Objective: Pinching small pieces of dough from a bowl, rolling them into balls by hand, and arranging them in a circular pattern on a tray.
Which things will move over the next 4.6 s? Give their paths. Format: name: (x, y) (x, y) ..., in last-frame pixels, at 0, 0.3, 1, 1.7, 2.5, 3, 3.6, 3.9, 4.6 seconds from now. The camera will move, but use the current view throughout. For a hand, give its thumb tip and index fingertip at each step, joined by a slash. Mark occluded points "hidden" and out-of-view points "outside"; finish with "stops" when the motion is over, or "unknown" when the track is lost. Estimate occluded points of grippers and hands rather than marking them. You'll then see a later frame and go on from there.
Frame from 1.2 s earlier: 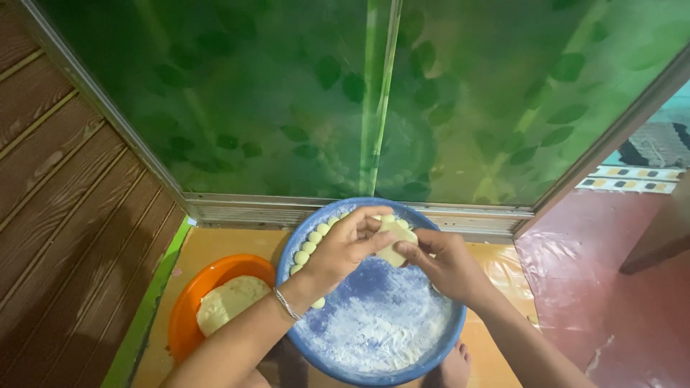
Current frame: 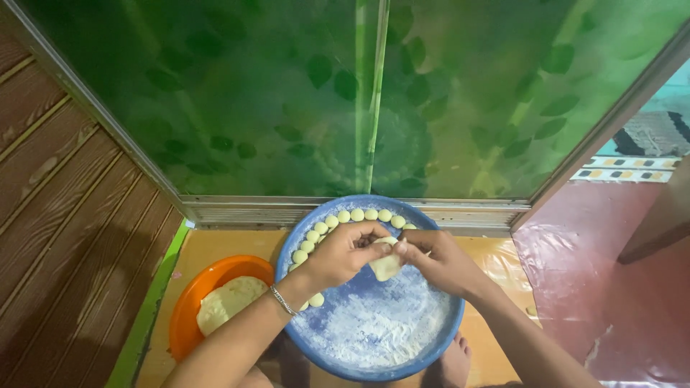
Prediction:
flattened piece of pale dough: (386, 260) (389, 253) (388, 243) (382, 243) (396, 241) (379, 239) (385, 250) (391, 242) (383, 257)
left hand: (390, 247)/(394, 246) (393, 255)/(395, 246) (391, 262)/(388, 246) (382, 226)/(386, 225) (394, 230)/(394, 233) (379, 217)/(383, 220) (391, 224)/(391, 237) (382, 216)/(386, 230) (398, 231)/(394, 235)
right hand: (400, 242)/(405, 267) (406, 236)/(411, 268) (405, 229)/(399, 247) (390, 247)/(389, 243) (404, 233)/(401, 233) (396, 235)/(392, 240) (396, 240)/(394, 250) (385, 263)/(391, 266) (388, 280)/(391, 278)

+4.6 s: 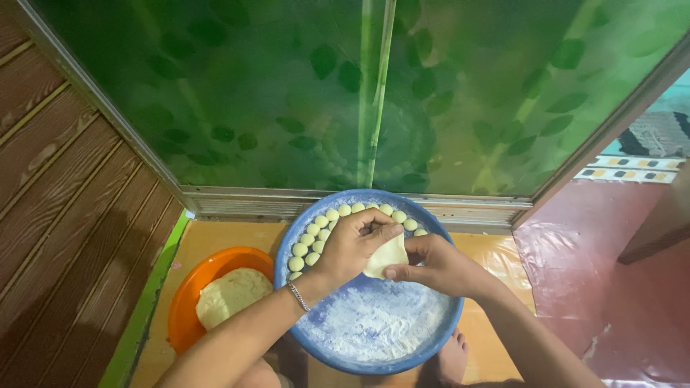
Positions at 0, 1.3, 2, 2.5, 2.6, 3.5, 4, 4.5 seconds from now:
flattened piece of pale dough: (387, 254) (387, 258) (394, 253) (388, 255) (389, 251) (394, 244) (391, 254) (399, 237)
left hand: (403, 228)/(399, 232) (398, 226)/(398, 230) (393, 226)/(393, 234) (401, 219)/(400, 230) (397, 215)/(397, 227) (391, 210)/(392, 221) (401, 218)/(398, 240) (399, 236)/(393, 216)
right hand: (392, 277)/(395, 275) (391, 284)/(399, 285) (400, 262)/(406, 277) (398, 231)/(392, 247) (398, 229)/(396, 243) (411, 223)/(406, 227) (412, 232)/(397, 227) (413, 223)/(407, 222)

